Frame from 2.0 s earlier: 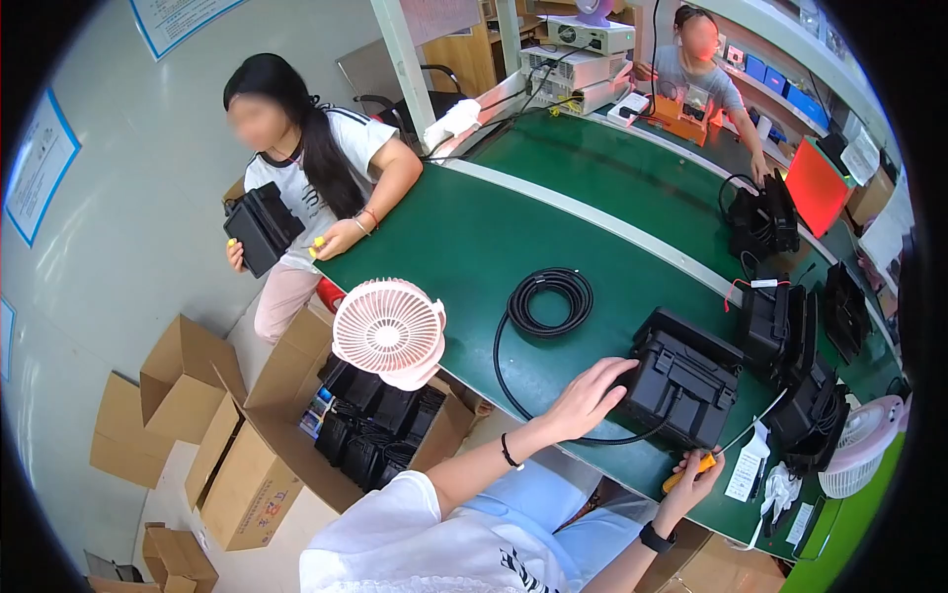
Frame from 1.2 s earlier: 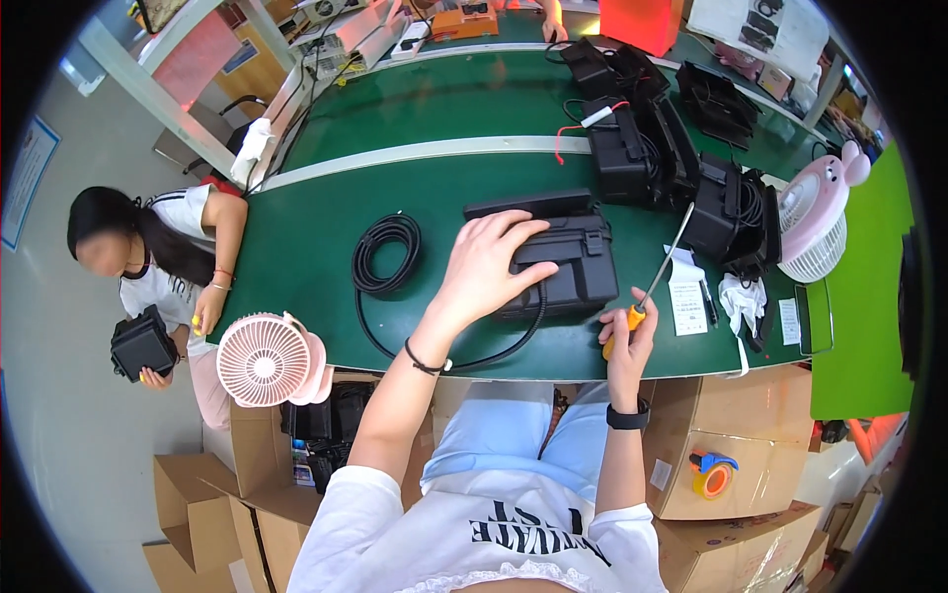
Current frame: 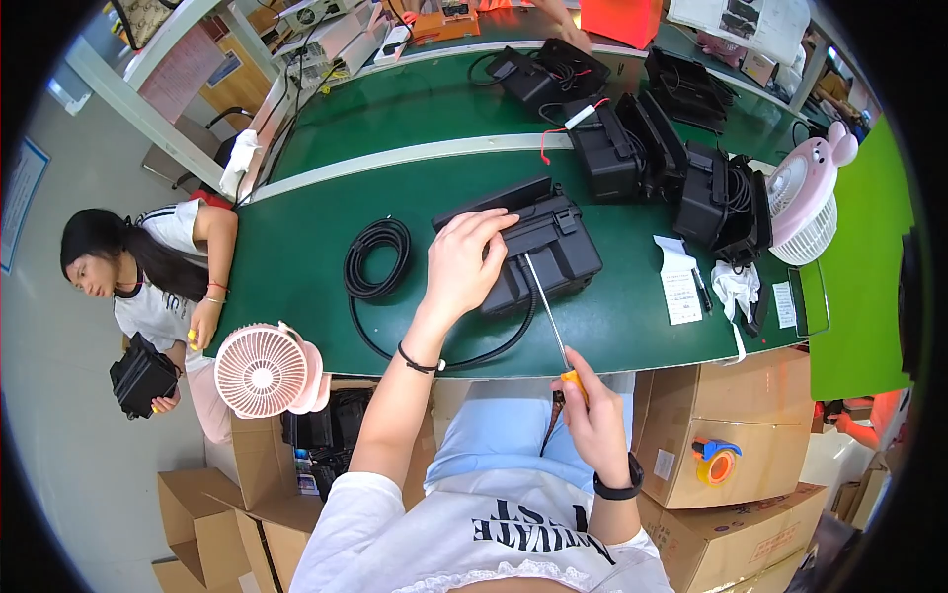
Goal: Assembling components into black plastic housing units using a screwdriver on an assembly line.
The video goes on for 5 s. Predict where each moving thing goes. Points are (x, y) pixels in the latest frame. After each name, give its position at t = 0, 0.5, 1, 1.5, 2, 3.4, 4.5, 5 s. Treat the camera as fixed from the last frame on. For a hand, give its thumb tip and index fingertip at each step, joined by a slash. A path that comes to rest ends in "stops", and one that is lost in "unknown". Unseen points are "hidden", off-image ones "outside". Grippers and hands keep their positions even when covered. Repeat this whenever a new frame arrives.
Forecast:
yellow-handled screwdriver: (567, 368) (556, 374) (546, 372) (549, 358) (555, 355) (646, 331) (639, 294) (636, 300)
black plastic housing with solar panel: (526, 246) (521, 247) (524, 244) (523, 245) (523, 246) (511, 337) (402, 231) (309, 211)
coiled black cable: (378, 259) (378, 259) (378, 259) (378, 259) (378, 259) (378, 259) (378, 259) (271, 265)
right hand: (562, 388)/(567, 352) (559, 394)/(563, 356) (546, 393)/(555, 355) (561, 404)/(558, 352) (570, 395)/(563, 348) (604, 333)/(629, 327) (621, 297)/(628, 283) (617, 304)/(624, 290)

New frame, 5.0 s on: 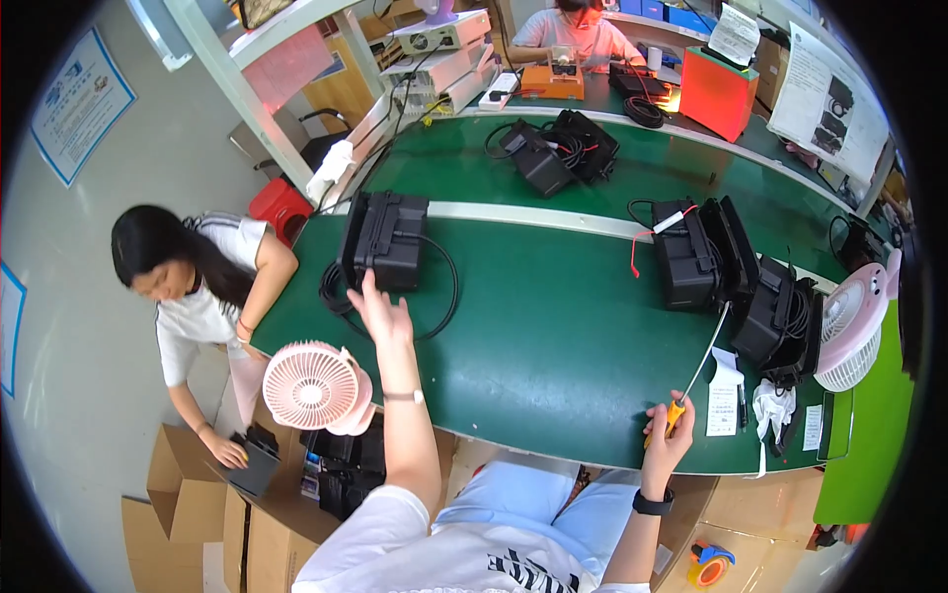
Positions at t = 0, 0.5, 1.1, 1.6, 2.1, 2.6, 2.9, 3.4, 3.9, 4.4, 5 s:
yellow-handled screwdriver: (680, 403) (671, 404) (668, 391) (676, 408) (656, 430) (656, 446) (652, 450) (657, 452) stops
black plastic housing with solar panel: (558, 153) (558, 153) (536, 203) (591, 366) (587, 384) (581, 392) stops
coiled black cable: (566, 144) (566, 144) (536, 182) (593, 355) (531, 335) (475, 345) stops
left hand: (368, 269)/(349, 289) (546, 185)/(549, 139) (528, 227)/(521, 197) (594, 389)/(603, 363) (482, 329)/(444, 295) (496, 442)/(502, 414) (510, 454)/(510, 427) (501, 438)/(495, 397) (549, 411)/(553, 392) (524, 406)/(513, 371) (568, 452)/(594, 439)
right hand: (661, 404)/(671, 391) (653, 407)/(663, 395) (652, 394)/(661, 382) (655, 407)/(668, 396) (636, 442)/(651, 415) (629, 459)/(652, 433) (623, 466)/(649, 437) (627, 467)/(651, 441) stops

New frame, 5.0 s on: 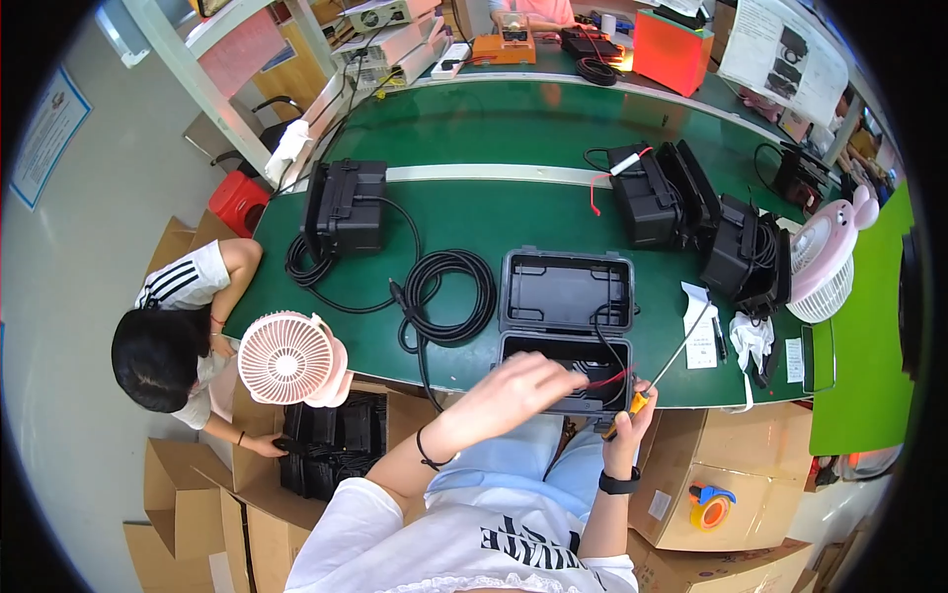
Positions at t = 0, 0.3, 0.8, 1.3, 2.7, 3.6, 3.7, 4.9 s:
yellow-handled screwdriver: (644, 394) (642, 396) (646, 395) (646, 397) (624, 402) (712, 311) (712, 311) (655, 345)
black plastic housing with solar panel: (566, 332) (566, 334) (567, 333) (563, 333) (563, 333) (577, 335) (577, 330) (555, 308)
left hand: (554, 394)/(579, 377) (569, 390)/(582, 370) (521, 419)/(519, 391) (528, 416)/(531, 390) (577, 435)/(595, 384) (565, 426)/(600, 414) (569, 417)/(603, 403) (519, 357)/(503, 352)
right hand: (619, 412)/(637, 383) (617, 413)/(635, 385) (619, 415)/(640, 385) (622, 413)/(641, 386) (613, 414)/(626, 394) (662, 314)/(691, 305) (662, 314)/(692, 305) (630, 339)/(640, 343)

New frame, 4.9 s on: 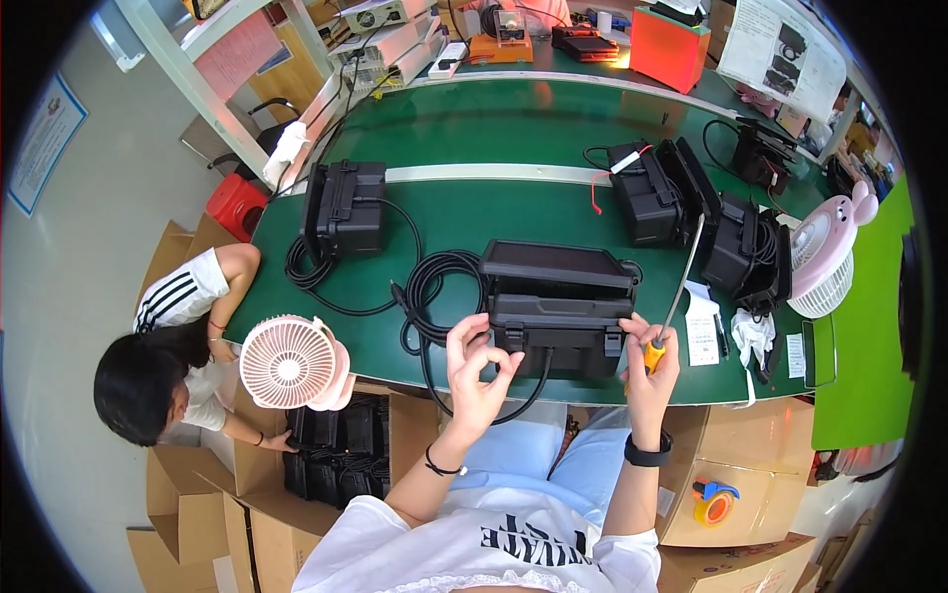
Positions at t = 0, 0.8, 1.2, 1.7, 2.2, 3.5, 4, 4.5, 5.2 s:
yellow-handled screwdriver: (658, 342) (654, 343) (655, 348) (645, 359) (651, 356) (607, 316) (611, 319) (633, 408) (595, 392)
black plastic housing with solar panel: (558, 308) (556, 310) (555, 310) (558, 312) (557, 309) (565, 281) (561, 284) (566, 285) (562, 275)
left hand: (522, 357)/(506, 353) (521, 367)/(511, 343) (518, 337)/(509, 319) (515, 339)/(480, 277) (513, 338)/(481, 279) (520, 281)/(519, 242) (523, 276)/(521, 240) (582, 294)/(590, 248) (551, 243)/(552, 238)
right hand: (633, 336)/(643, 341) (633, 335)/(640, 340) (632, 342)/(639, 346) (619, 357)/(628, 355) (621, 353)/(631, 354) (606, 321)/(614, 315) (606, 321)/(615, 297) (619, 419)/(640, 392) (596, 414)/(604, 383)

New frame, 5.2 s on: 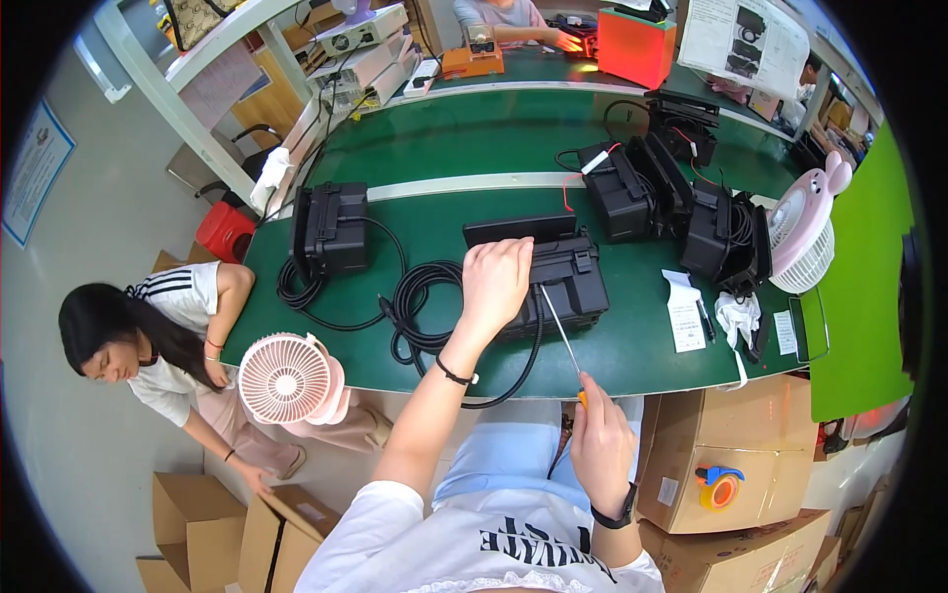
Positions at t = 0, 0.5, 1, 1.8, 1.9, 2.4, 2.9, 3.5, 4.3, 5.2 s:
yellow-handled screwdriver: (582, 385) (578, 392) (555, 399) (542, 399) (549, 398) (648, 401) (675, 356) (676, 372) (676, 371) (660, 335)
black plastic housing with solar panel: (541, 276) (538, 275) (540, 276) (542, 278) (541, 278) (536, 295) (550, 351) (561, 361) (560, 357) (540, 339)
coiled black cable: (432, 307) (432, 307) (432, 307) (432, 307) (432, 307) (432, 307) (432, 307) (432, 307) (358, 300) (533, 309)
left hand: (528, 245)/(529, 242) (523, 244)/(526, 242) (524, 244)/(527, 243) (525, 245)/(529, 244) (523, 245)/(528, 245) (504, 272)/(516, 265) (538, 404)/(541, 391) (424, 340)/(399, 331) (405, 344)/(367, 333) (568, 382)/(601, 355)
right hand: (586, 407)/(590, 375) (588, 405)/(576, 375) (564, 411)/(554, 380) (553, 409)/(540, 379) (564, 408)/(546, 380) (620, 408)/(631, 391) (645, 353)/(662, 344) (642, 369)/(665, 357) (645, 368)/(665, 356) (638, 333)/(650, 323)

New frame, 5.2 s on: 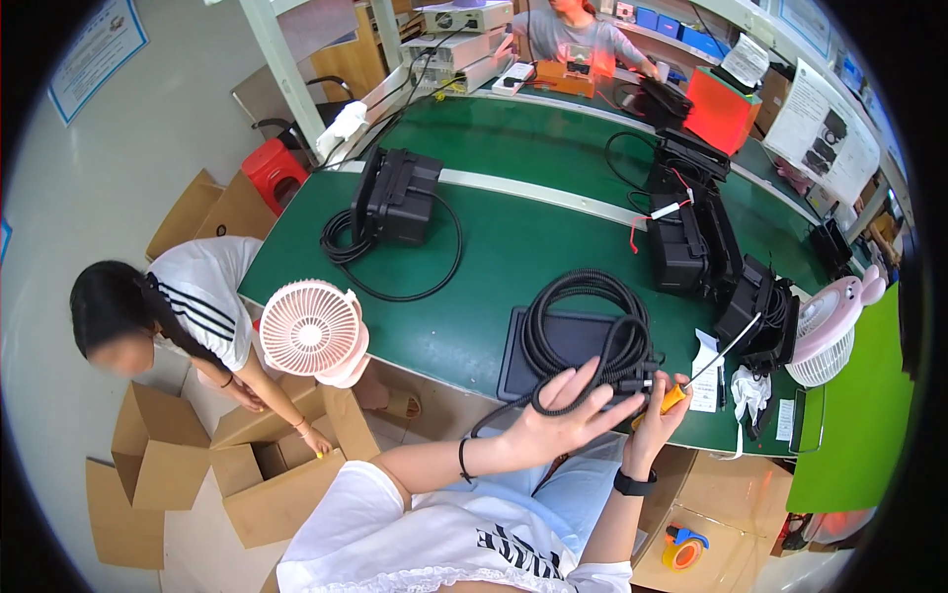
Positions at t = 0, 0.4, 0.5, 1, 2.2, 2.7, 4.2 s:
yellow-handled screwdriver: (681, 388) (679, 393) (679, 392) (668, 395) hidden (651, 390) (632, 391)
black plastic housing with solar panel: (397, 197) (397, 197) (397, 197) (397, 197) (397, 197) (356, 188) (383, 173)
black plastic housing with solar panel: (575, 360) (488, 246) (471, 223) (469, 220) (445, 211) (412, 195) (401, 197)
coiled black cable: (348, 236) (348, 236) (348, 236) (348, 236) (348, 236) (336, 235) (373, 218)
coiled black cable: (587, 329) (486, 223) (469, 203) (439, 195) (430, 190) (400, 175) (370, 178)
black plastic housing with solar panel: (687, 166) (687, 166) (687, 166) (687, 166) (687, 166) (687, 166) (659, 151)
left hand: (594, 408)/(635, 390) (541, 258)/(552, 221) (520, 233)/(532, 197) (551, 280)/(564, 251) (481, 215)/(499, 211) (443, 198)/(460, 198) (592, 190)/(587, 164)

